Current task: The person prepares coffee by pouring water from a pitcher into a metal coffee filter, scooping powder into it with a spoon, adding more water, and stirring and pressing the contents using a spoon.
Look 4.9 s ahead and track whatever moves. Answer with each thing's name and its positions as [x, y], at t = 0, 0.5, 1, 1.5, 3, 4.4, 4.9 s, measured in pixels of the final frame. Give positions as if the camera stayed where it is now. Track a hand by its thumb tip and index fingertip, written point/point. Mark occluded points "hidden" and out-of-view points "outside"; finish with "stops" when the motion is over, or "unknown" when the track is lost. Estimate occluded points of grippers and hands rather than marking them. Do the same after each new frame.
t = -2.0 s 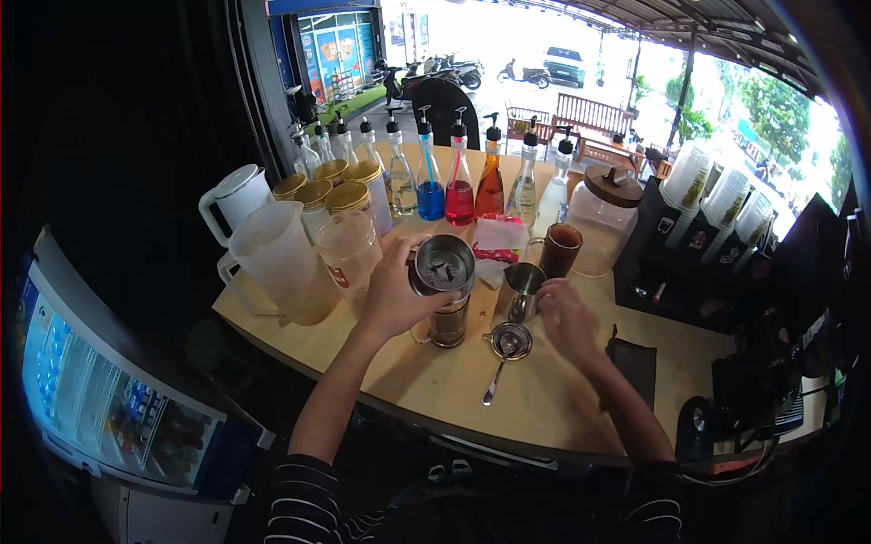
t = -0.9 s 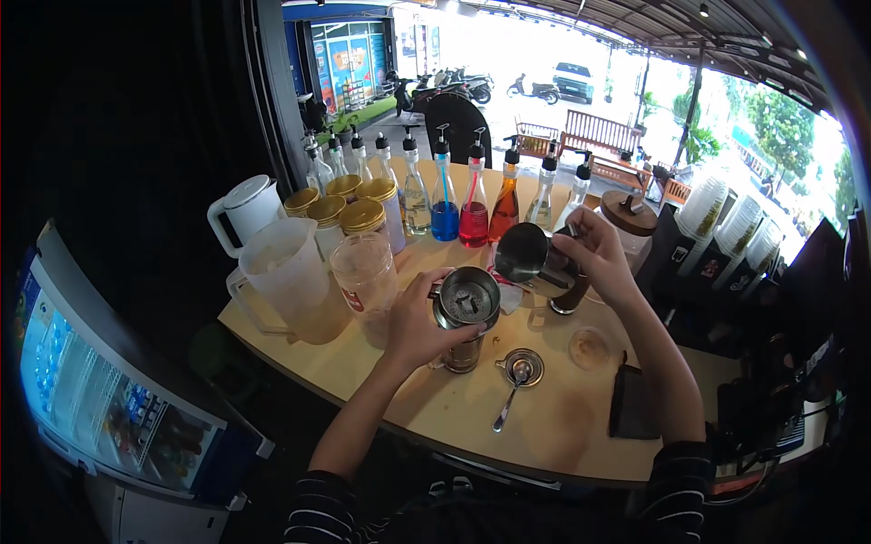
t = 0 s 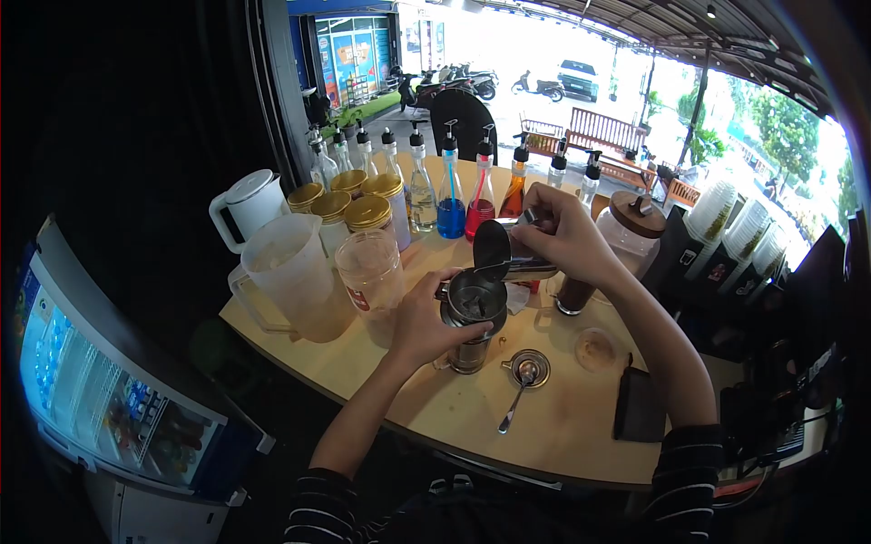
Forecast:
small steel pitcher: [512, 252] [505, 247] [517, 244] [516, 247] [529, 251] [548, 320] [548, 320]
right hand: [514, 229]/[531, 224] [508, 227]/[524, 221] [522, 224]/[544, 217] [521, 227]/[542, 219] [536, 232]/[551, 223] [571, 312]/[578, 317] [575, 326]/[581, 323]

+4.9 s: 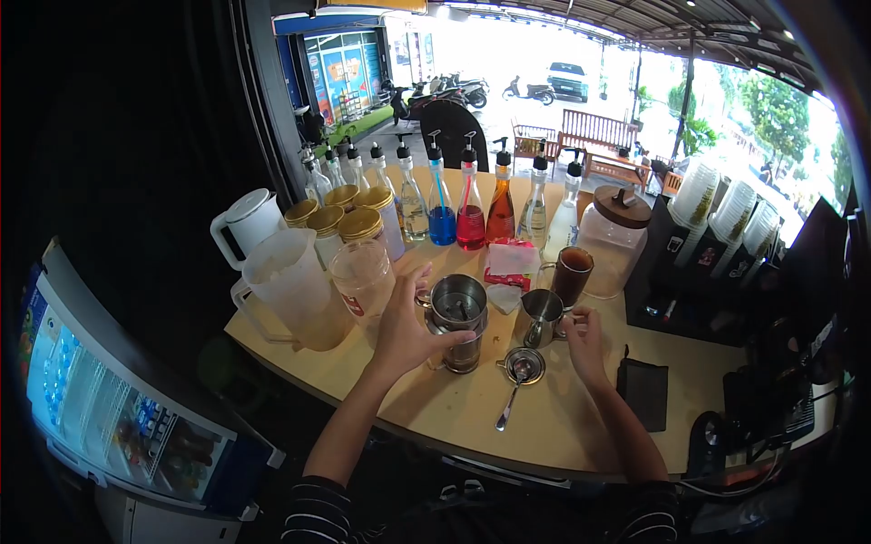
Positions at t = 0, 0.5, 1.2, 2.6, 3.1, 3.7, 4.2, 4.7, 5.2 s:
clear plastic powder jar: [363, 284] [367, 289] [378, 305] [376, 306] [376, 303] [370, 300] [365, 295] stops
white plastic spoon: hidden hidden hidden hidden hidden [365, 283] [462, 269] [494, 278] [489, 275]
left hand: [468, 333]/[430, 271] [398, 327]/[352, 299] [391, 343]/[348, 305] [390, 343]/[348, 305] [390, 342]/[349, 306] [391, 342]/[347, 310] [394, 340]/[358, 309] stops
right hand: [566, 321]/[572, 317] [440, 291]/[439, 271] [398, 315]/[395, 310] [378, 319]/[378, 315] [381, 304]/[374, 303] [398, 278]/[397, 271] [494, 275]/[488, 265] [527, 284]/[520, 274] [520, 283]/[510, 272]

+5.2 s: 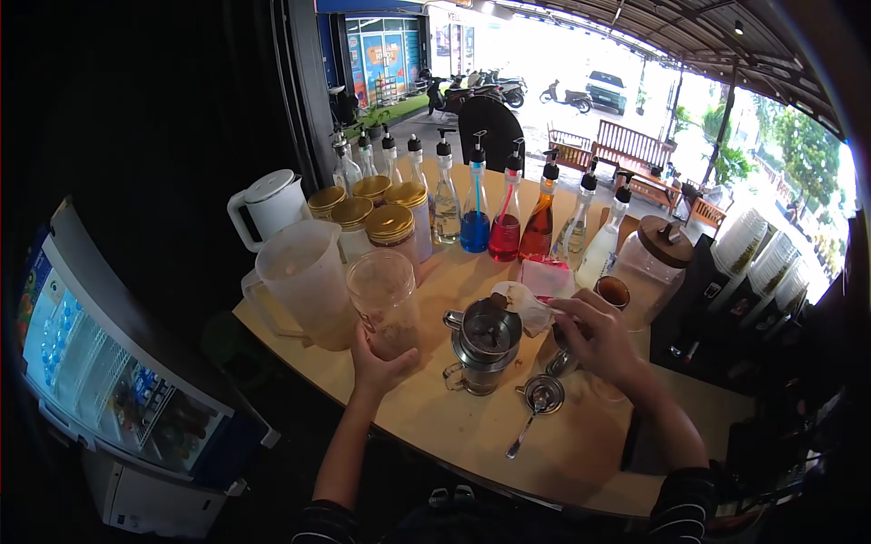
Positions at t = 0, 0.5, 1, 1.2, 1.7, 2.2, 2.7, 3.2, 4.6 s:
small steel pitcher: [558, 354] [558, 354] [558, 354] [558, 354] [558, 354] [558, 354] [558, 354] [567, 347] [538, 303]
white plastic spoon: [529, 306] [538, 316] [515, 332] [517, 332] [516, 333] [402, 294] hidden hidden hidden
right hand: [561, 319]/[552, 305] [571, 336]/[565, 320] [550, 357]/[542, 339] [553, 358]/[545, 340] [552, 356]/[545, 339] [443, 285]/[420, 272] [532, 303]/[526, 281] [592, 352]/[591, 347] [555, 279]/[564, 276]

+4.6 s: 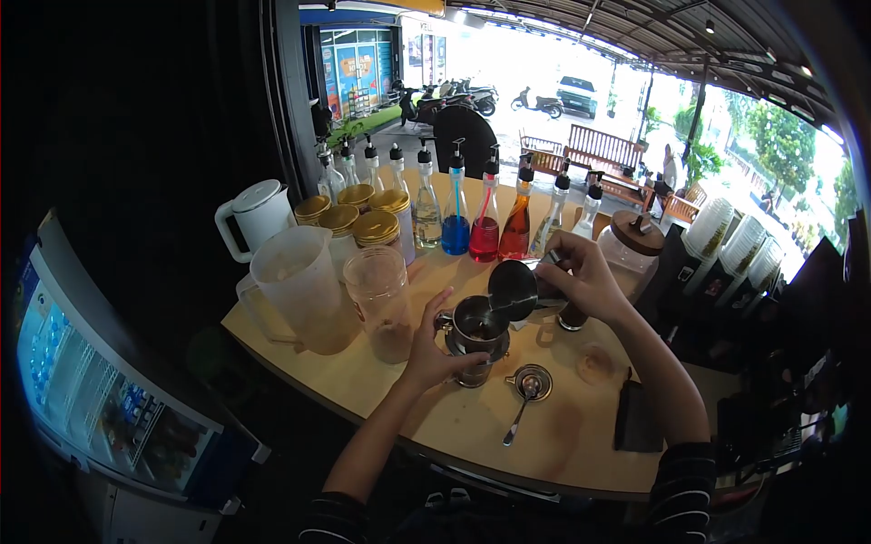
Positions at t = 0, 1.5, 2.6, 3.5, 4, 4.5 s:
small steel pitcher: [524, 288] [517, 281] [523, 271] [560, 331] [551, 334] [552, 336]
right hand: [538, 266]/[545, 263] [526, 264]/[535, 256] [529, 255]/[543, 250] [578, 315]/[585, 319] [575, 329]/[575, 331] [513, 414]/[520, 413]

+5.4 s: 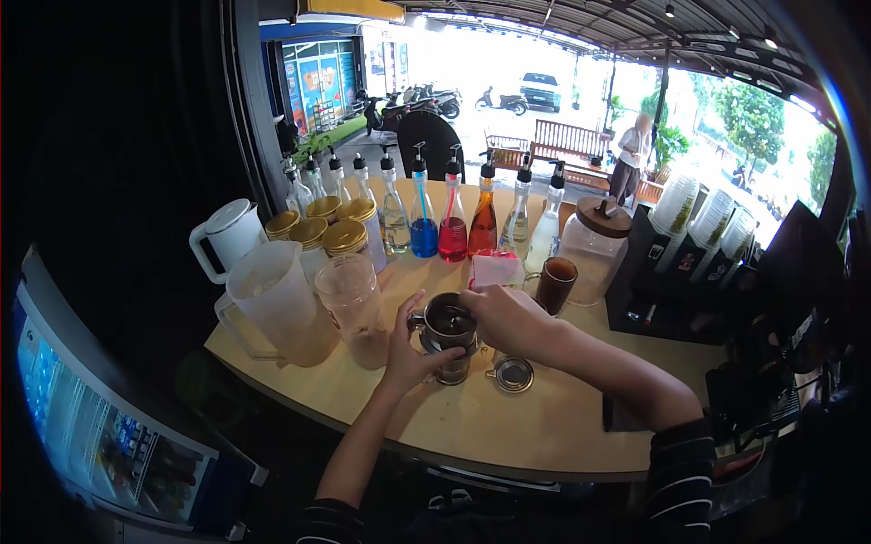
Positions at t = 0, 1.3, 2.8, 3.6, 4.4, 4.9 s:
metal spoon: [459, 314] [457, 312] [455, 306] [439, 300] [446, 309] [447, 304]
left hand: [463, 353]/[420, 292] [462, 352]/[423, 295] [456, 354]/[432, 296] [454, 348]/[444, 295] [456, 347]/[444, 295] [457, 345]/[445, 287]

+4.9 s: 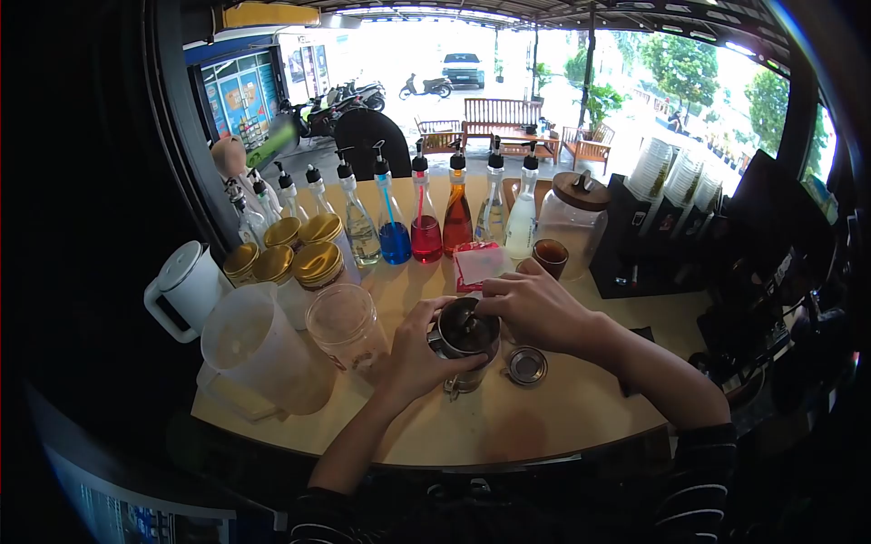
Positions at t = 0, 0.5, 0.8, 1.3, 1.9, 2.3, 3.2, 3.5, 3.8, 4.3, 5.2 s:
metal spoon: [471, 321] [462, 313] [462, 318] [469, 319] hidden hidden hidden hidden hidden hidden [452, 315]
left hand: [485, 359]/[454, 300] [472, 356]/[442, 290] [474, 355]/[443, 289] [480, 358]/[452, 287] [477, 356]/[459, 284] [475, 355]/[459, 283] [482, 350]/[460, 282] [481, 355]/[470, 282] [478, 354]/[469, 282] [486, 358]/[468, 284] [467, 360]/[438, 299]
right hand: [503, 319]/[485, 317] [491, 323]/[479, 319] [494, 322]/[484, 318] [500, 324]/[492, 321] [506, 318]/[493, 315] [503, 315]/[490, 313] [506, 316]/[497, 310] [510, 314]/[507, 311] [514, 323]/[505, 316] [510, 321]/[501, 317] [480, 320]/[468, 313]

